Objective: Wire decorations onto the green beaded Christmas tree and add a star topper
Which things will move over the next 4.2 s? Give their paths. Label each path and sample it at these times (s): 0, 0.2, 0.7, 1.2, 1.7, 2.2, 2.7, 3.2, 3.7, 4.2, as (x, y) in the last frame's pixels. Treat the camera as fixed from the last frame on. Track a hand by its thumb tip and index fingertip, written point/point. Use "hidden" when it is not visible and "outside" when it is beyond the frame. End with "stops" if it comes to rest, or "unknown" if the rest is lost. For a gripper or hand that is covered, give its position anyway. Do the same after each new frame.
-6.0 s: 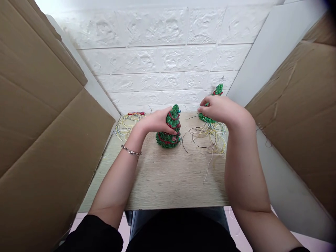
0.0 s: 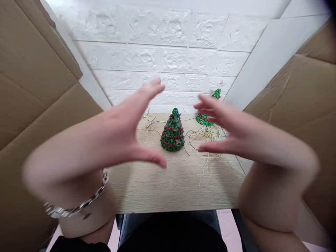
star topper on blue wire: (148, 114) (147, 113) (147, 111) (134, 70) (165, 104) (156, 127) (144, 128) (166, 85) (174, 94) (147, 83)
left hand: (163, 153)/(166, 93) (151, 126)/(152, 107) (139, 113)/(141, 114) (114, 60)/(125, 56) (183, 100)/(193, 87) (185, 100)/(188, 102) (172, 95)/(179, 94) (173, 92)/(177, 77) (178, 89)/(180, 82) (187, 100)/(189, 85)
right hand: (195, 148)/(190, 104) (189, 143)/(185, 125) (186, 115)/(188, 111) (193, 87)/(189, 102) (190, 62)/(163, 98) (179, 77)/(176, 103) (173, 116)/(171, 113) (166, 124)/(161, 114) (168, 96)/(170, 98) (173, 100)/(161, 109)

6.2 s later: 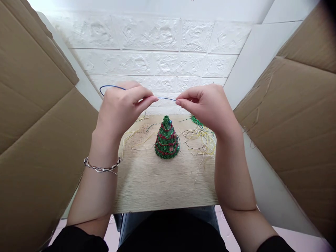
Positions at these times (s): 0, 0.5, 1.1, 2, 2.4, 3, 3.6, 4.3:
star topper on blue wire: (116, 86) (109, 84) (108, 84) (122, 88) (122, 88) (123, 90) (131, 118) (154, 95)
left hand: (154, 98)/(151, 103) (152, 95)/(147, 101) (151, 95)/(148, 101) (163, 100)/(166, 103) (161, 100)/(162, 106) (160, 104)/(162, 110) (165, 126)/(166, 132) (166, 163)/(166, 173)
right hand: (179, 100)/(177, 107) (187, 96)/(185, 105) (181, 94)/(179, 102) (171, 98)/(169, 107) (172, 98)/(172, 107) (165, 103)/(165, 110) (165, 87)/(158, 117) (162, 75)/(138, 65)

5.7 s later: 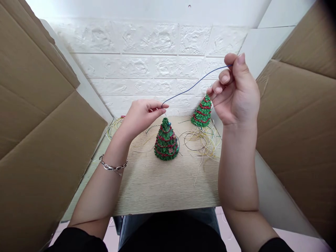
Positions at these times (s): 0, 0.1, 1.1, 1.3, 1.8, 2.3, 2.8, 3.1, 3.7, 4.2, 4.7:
star topper on blue wire: (200, 80) (200, 81) (200, 81) (200, 81) (200, 80) (203, 84) (203, 89) (202, 89) (197, 83) (188, 88) (176, 104)
left hand: (167, 111)/(168, 109) (167, 112)/(169, 111) (167, 111)/(170, 110) (167, 111)/(171, 110) (169, 114)/(172, 112) (169, 116)/(170, 118) (171, 113)/(173, 106) (170, 109)/(171, 108) (173, 113)/(174, 110) (170, 114)/(172, 118) (163, 119)/(164, 122)
right hand: (240, 47)/(225, 59) (239, 47)/(224, 60) (238, 49)/(223, 63) (238, 50)/(224, 63) (237, 49)/(223, 63) (241, 49)/(216, 72) (222, 60)/(208, 87) (210, 68)/(203, 90) (190, 79)/(186, 97) (174, 87)/(171, 105) (158, 113)/(162, 127)

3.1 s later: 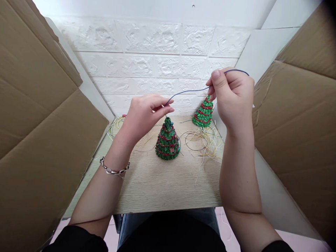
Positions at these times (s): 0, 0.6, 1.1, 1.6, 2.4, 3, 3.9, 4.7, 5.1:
star topper on blue wire: (206, 88) (201, 82) (191, 87) (178, 103) (176, 108) (189, 82) (149, 86) (150, 93) (153, 96)
left hand: (173, 108)/(174, 107) (176, 112)/(176, 110) (172, 113)/(174, 117) (165, 118)/(166, 121) (170, 110)/(172, 115) (171, 111)/(172, 117) (157, 91)/(152, 80) (164, 100)/(160, 97) (154, 86)/(151, 75)
right hand: (215, 68)/(206, 90) (194, 78)/(189, 96) (179, 85)/(174, 104) (161, 112)/(164, 126) (163, 120)/(164, 127) (176, 86)/(168, 98) (164, 96)/(160, 101) (166, 98)/(161, 105) (166, 105)/(163, 108)

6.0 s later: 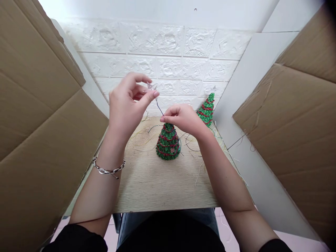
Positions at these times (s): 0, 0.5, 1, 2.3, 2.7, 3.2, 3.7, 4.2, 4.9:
star topper on blue wire: (154, 93) (163, 98) (168, 104) (169, 112) (169, 113) (169, 114) stops
thin black wire: (156, 126) (156, 126) (156, 126) (156, 126) (156, 126) (156, 126) (156, 126) (156, 125) (172, 107)
left hand: (159, 94)/(152, 83) (165, 101)/(165, 92) (169, 106)/(169, 101) (171, 110)/(171, 114) (173, 110)/(171, 114) (169, 113)/(166, 118) (159, 106)/(160, 110) (152, 132)/(146, 135) (157, 106)/(155, 113)
right hand: (160, 118)/(162, 121) (168, 116)/(166, 120) (175, 110)/(170, 114) (176, 106)/(173, 115) (169, 109)/(173, 115) (170, 111)/(172, 118) (172, 101)/(174, 111) (175, 107)/(176, 115) (176, 106)/(173, 101)

